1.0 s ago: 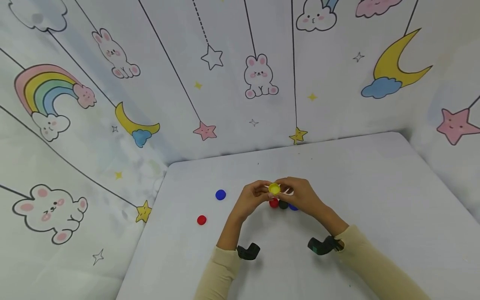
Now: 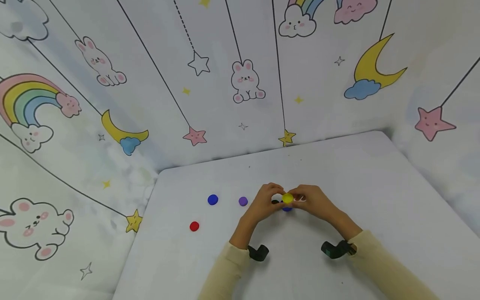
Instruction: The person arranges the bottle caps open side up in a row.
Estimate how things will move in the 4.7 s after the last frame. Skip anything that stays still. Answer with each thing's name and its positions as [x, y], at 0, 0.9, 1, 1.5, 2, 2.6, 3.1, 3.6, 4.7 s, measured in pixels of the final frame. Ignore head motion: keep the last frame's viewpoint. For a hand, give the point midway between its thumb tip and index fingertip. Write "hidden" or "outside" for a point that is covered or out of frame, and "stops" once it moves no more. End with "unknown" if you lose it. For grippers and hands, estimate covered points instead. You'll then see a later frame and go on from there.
yellow bottle cap: [288, 198] [298, 200] [298, 200] [295, 200] [296, 202] stops
left hand: [288, 201] [299, 201] [298, 201] [296, 202] [296, 203] [287, 200] [257, 197] [230, 205] [193, 226]
right hand: [290, 201] [302, 201] [301, 202] [300, 202] [300, 205] [297, 194] [272, 184] [249, 190] [206, 221]

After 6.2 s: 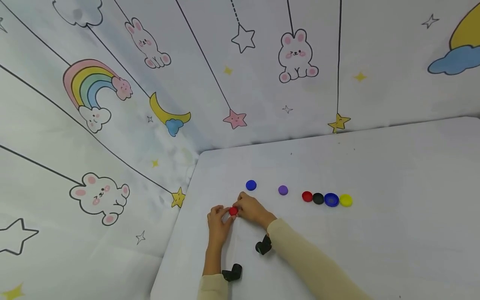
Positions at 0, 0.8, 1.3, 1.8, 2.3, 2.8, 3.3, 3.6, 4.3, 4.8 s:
red bottle cap: [233, 212] [240, 202] [247, 191] [258, 184] [271, 186] [273, 183] [277, 187] [279, 189] [282, 188] [298, 188]
left hand: [235, 214] [241, 206] [249, 194] [261, 188] [271, 186] [272, 184] [278, 187] [280, 191] [280, 189] [296, 190]
right hand: [236, 212] [241, 206] [248, 192] [260, 185] [270, 184] [271, 183] [277, 188] [278, 193] [278, 191] [296, 189]

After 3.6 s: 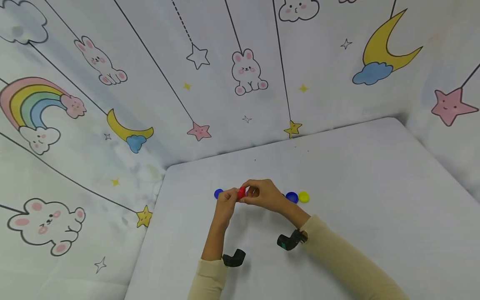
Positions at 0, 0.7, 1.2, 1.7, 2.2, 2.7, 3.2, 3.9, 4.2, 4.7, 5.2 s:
red bottle cap: [241, 193] [244, 191] [259, 190] [268, 193] [279, 191] [295, 191] [305, 191] [311, 190] [313, 191] [312, 195] [311, 196]
left hand: [244, 195] [243, 193] [258, 192] [269, 195] [282, 195] [297, 193] [307, 193] [313, 191] [315, 193] [315, 195] [312, 198]
right hand: [242, 197] [242, 195] [258, 191] [269, 192] [281, 193] [298, 193] [309, 192] [315, 191] [316, 192] [316, 196] [315, 198]

